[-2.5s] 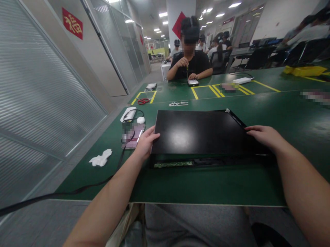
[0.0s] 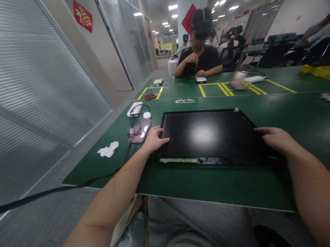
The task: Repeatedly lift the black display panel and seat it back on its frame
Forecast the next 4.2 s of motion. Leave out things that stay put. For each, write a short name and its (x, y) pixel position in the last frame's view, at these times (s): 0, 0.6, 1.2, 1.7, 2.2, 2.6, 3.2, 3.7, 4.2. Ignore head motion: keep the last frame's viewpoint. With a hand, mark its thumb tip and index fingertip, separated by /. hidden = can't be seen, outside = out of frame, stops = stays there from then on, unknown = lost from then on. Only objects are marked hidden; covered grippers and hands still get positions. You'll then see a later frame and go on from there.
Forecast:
left hand: (169, 140)/(166, 130) (170, 155)/(171, 130) (169, 157)/(175, 134) (168, 156)/(175, 135) (167, 155)/(175, 137) (167, 155)/(175, 137) (164, 135)/(161, 129) (161, 133)/(165, 131) (163, 126)/(159, 122)
right hand: (265, 140)/(253, 131) (264, 141)/(254, 132) (264, 141)/(254, 132) (262, 139)/(254, 132) (261, 138)/(254, 132) (260, 138)/(254, 132) (255, 135)/(253, 132) stops

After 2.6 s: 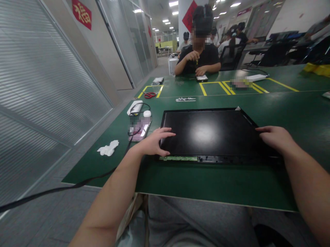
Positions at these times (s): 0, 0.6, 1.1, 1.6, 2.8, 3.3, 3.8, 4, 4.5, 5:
black display panel: (208, 132) (205, 132) (206, 132) (204, 129) (205, 129) (205, 127) (205, 125) (205, 125) (214, 118) (222, 116)
left hand: (168, 154)/(175, 135) (164, 134)/(161, 128) (161, 132)/(165, 130) (163, 125)/(159, 121) (166, 126)/(168, 119) (166, 127)/(169, 115) (168, 129)/(169, 112) (167, 129)/(168, 112) (154, 119)/(159, 109) (158, 119)/(166, 120)
right hand: (262, 137)/(255, 131) (256, 134)/(254, 131) (256, 134)/(253, 131) (255, 134)/(252, 131) (256, 134)/(253, 131) (255, 134)/(252, 131) (255, 129)/(253, 128) (258, 127)/(256, 127) (279, 116)/(262, 118) (284, 120)/(281, 121)

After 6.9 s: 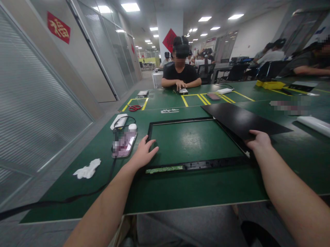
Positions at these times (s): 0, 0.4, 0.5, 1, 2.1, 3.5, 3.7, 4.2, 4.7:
black display panel: (240, 120) (242, 118) (242, 117) (234, 117) (198, 133) (192, 132) (192, 134) (193, 135) (193, 137)
left hand: (157, 148)/(155, 142) (157, 148)/(155, 142) (157, 148)/(155, 142) (157, 149)/(155, 142) (150, 139)/(152, 136) (155, 144)/(149, 137) (155, 144)/(150, 137) (155, 146)/(152, 141) (155, 146)/(153, 141)

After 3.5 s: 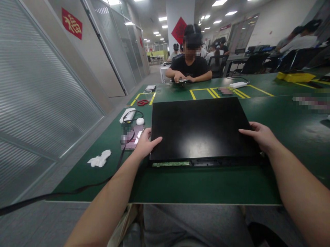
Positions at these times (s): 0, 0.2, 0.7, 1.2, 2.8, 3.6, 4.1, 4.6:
black display panel: (200, 128) (200, 130) (201, 131) (200, 133) (200, 137) stops
left hand: (162, 138)/(156, 131) (162, 139)/(157, 131) (162, 140)/(158, 136) (162, 140)/(159, 135) (163, 143)/(161, 136) (160, 141)/(157, 131) (156, 140)/(156, 129) (156, 140)/(156, 127)

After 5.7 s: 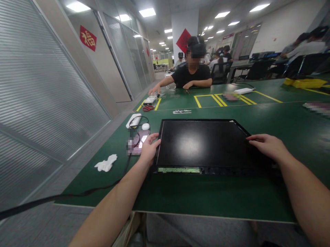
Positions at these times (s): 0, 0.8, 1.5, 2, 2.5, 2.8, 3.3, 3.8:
black display panel: (206, 142) (205, 142) (205, 142) (203, 141) (204, 139) (208, 136) (206, 131) (216, 129)
left hand: (161, 141)/(158, 135) (163, 139)/(158, 134) (165, 137)/(165, 134) (167, 140)/(168, 131) (168, 142)/(168, 129) (167, 142)/(167, 127) (162, 139)/(159, 124) (162, 139)/(162, 125)
right hand: (250, 141)/(247, 141) (249, 142)/(246, 141) (248, 142)/(245, 140) (248, 142)/(246, 140) (247, 136)/(249, 133) (251, 134)/(252, 134) (255, 133)/(256, 127) (277, 127)/(269, 127)

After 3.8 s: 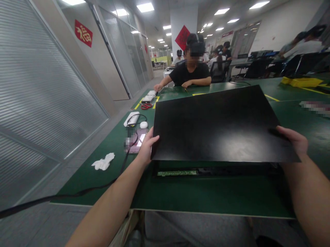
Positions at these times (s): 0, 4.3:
left hand: (160, 137)/(160, 124) (158, 135)/(163, 130)
right hand: (273, 126)/(267, 125) (274, 133)/(278, 130)

